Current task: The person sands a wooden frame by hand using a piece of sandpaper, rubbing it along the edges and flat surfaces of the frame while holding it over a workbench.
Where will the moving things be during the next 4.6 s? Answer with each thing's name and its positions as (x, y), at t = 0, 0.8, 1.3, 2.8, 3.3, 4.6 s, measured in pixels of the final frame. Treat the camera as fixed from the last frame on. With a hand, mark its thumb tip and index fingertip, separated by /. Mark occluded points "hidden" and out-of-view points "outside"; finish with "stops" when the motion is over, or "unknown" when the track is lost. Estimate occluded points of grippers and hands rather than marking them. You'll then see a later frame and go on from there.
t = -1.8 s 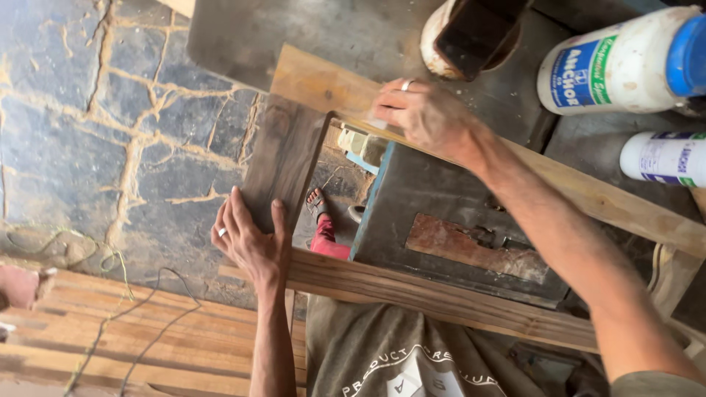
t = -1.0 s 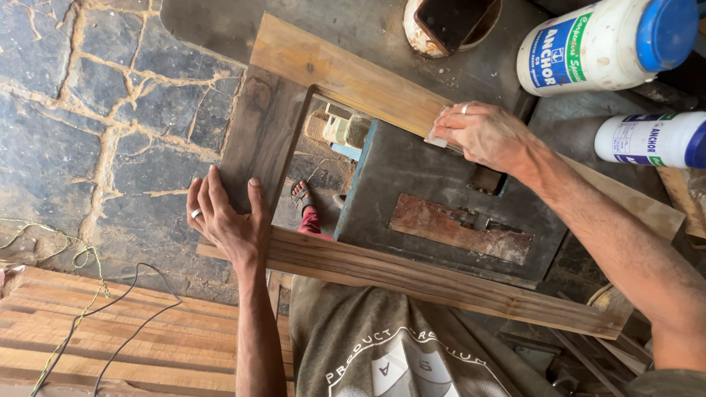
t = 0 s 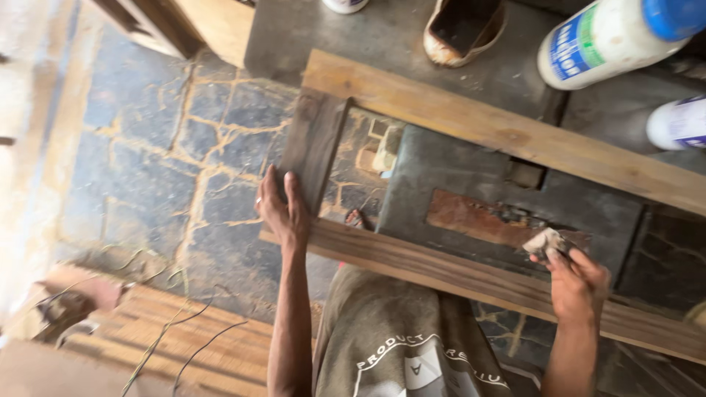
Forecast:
long rectangular wooden frame: (502, 210) (475, 210) (490, 210) (511, 218) (559, 207) (647, 250)
small folded piece of sandpaper: (547, 244) (528, 292) (513, 328) (458, 340) (523, 378) outside
left hand: (289, 175)/(270, 167) (289, 242)/(257, 228) (338, 245)/(304, 214) (344, 192)/(333, 138) (433, 276)/(457, 228) (659, 371)/(662, 328)
right hand: (553, 250)/(550, 243) (529, 301)/(533, 301) (514, 337)/(517, 328) (463, 356)/(473, 348) (522, 391)/(526, 387) outside

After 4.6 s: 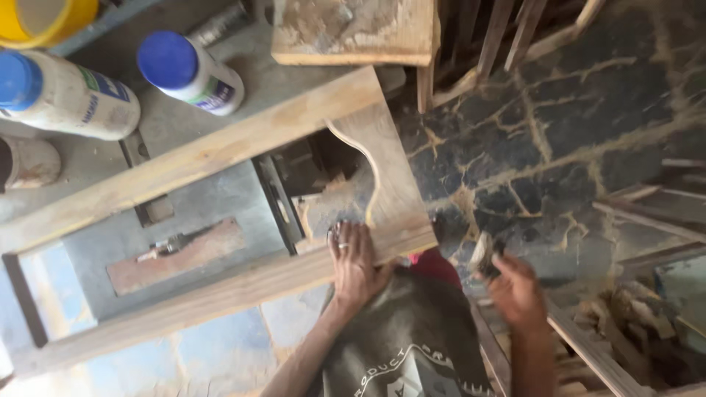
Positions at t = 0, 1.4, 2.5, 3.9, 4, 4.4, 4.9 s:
long rectangular wooden frame: (210, 226) (246, 235) (208, 263) (169, 297) (174, 302) (172, 299) (183, 296)
small folded piece of sandpaper: (485, 256) (479, 200) (364, 234) (115, 268) (102, 266) (140, 250) (152, 236)
left hand: (397, 259)/(363, 222) (406, 259)/(370, 233) (169, 381)/(144, 363) (202, 379)/(170, 355) (206, 380)/(173, 355) (206, 376)/(172, 353) (201, 379)/(164, 358)
right hand: (497, 255)/(491, 245) (488, 197)/(477, 193) (368, 237)/(376, 230) (127, 273)/(130, 268) (101, 264)/(103, 262) (132, 238)/(137, 248) (155, 235)/(150, 225)

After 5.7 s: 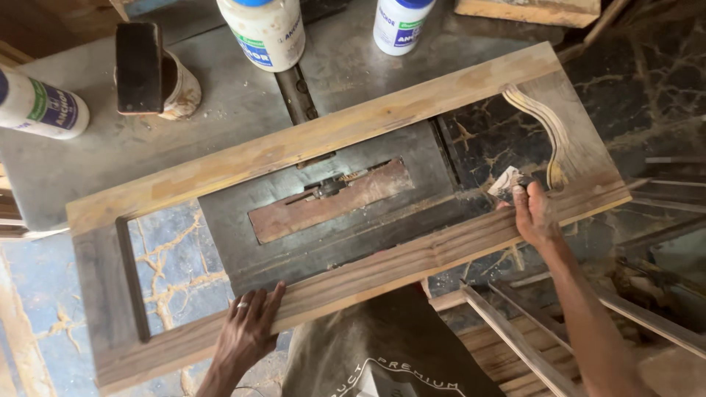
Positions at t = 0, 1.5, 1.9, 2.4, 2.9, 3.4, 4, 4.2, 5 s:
long rectangular wooden frame: (336, 210) (341, 217) (324, 180) (351, 142) (378, 178) (396, 170) (378, 189) (376, 181) (360, 187)
small folded piece of sandpaper: (509, 184) hidden outside outside outside outside outside (517, 1) (545, 67)
left hand: (272, 336)/(279, 283) (175, 238)/(130, 262) (200, 175)/(132, 175) (188, 149)/(138, 100) (196, 215)/(157, 168) (181, 211)/(147, 164) (193, 215)/(168, 177) (204, 213)/(179, 177) (230, 192)/(221, 147)

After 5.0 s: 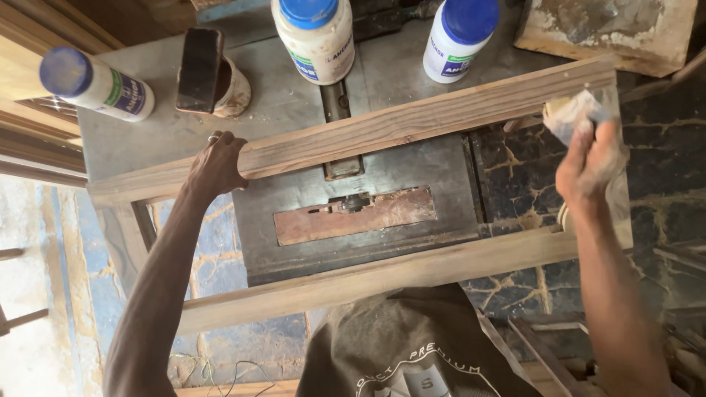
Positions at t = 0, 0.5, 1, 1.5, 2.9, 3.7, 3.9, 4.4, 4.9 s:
long rectangular wooden frame: (370, 198) (376, 215) (364, 230) (365, 238) (361, 246) (342, 219) stops
small folded piece of sandpaper: (575, 116) (514, 174) (413, 160) (415, 160) (386, 164) (591, 201) (647, 190) (670, 200) (699, 196)
left hand: (244, 187)/(242, 143) (303, 163)/(290, 136) (306, 135)/(287, 144) (307, 135)/(290, 145) (303, 139)/(288, 140) (451, 160)/(404, 152) (436, 146)/(398, 148) (446, 146)/(437, 144) (444, 131)/(429, 128)
right hand: (583, 125)/(582, 124) (517, 179)/(513, 170) (420, 172)/(416, 157) (420, 173)/(414, 157) (393, 173)/(392, 170) (602, 195)/(593, 187) (661, 186)/(656, 178) (679, 200)/(663, 195) outside/(694, 189)

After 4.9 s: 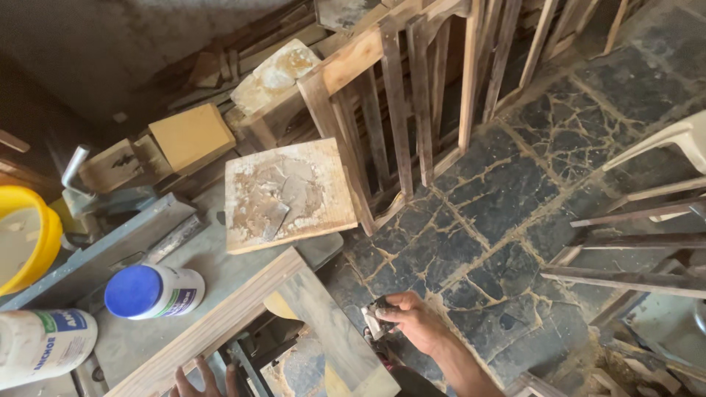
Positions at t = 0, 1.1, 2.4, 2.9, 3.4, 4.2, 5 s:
long rectangular wooden frame: (237, 380) (237, 380) outside outside outside outside outside
small folded piece of sandpaper: (377, 319) (411, 279) (325, 277) (307, 271) (317, 286) (297, 307) (308, 297)
left hand: (216, 350)/(203, 355) outside (237, 303)/(239, 326) (239, 300)/(240, 326) (234, 300)/(236, 325) (223, 302)/(231, 324) (218, 304)/(230, 331)
right hand: (381, 315)/(373, 313) (411, 280)/(403, 273) (345, 278)/(327, 278) (323, 268)/(307, 271) (328, 278)/(317, 282) (309, 308)/(295, 308) (319, 286)/(306, 299)

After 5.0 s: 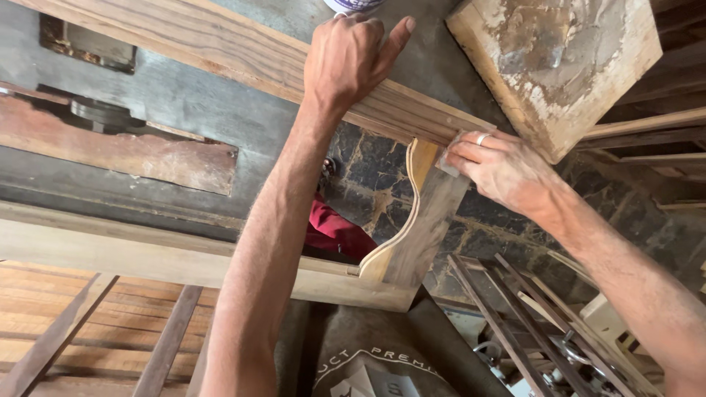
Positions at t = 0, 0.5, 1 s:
small folded piece of sandpaper: (451, 158) (480, 183) (455, 151)
right hand: (476, 169)/(450, 156) (501, 191)/(478, 178) (463, 167)/(459, 148)

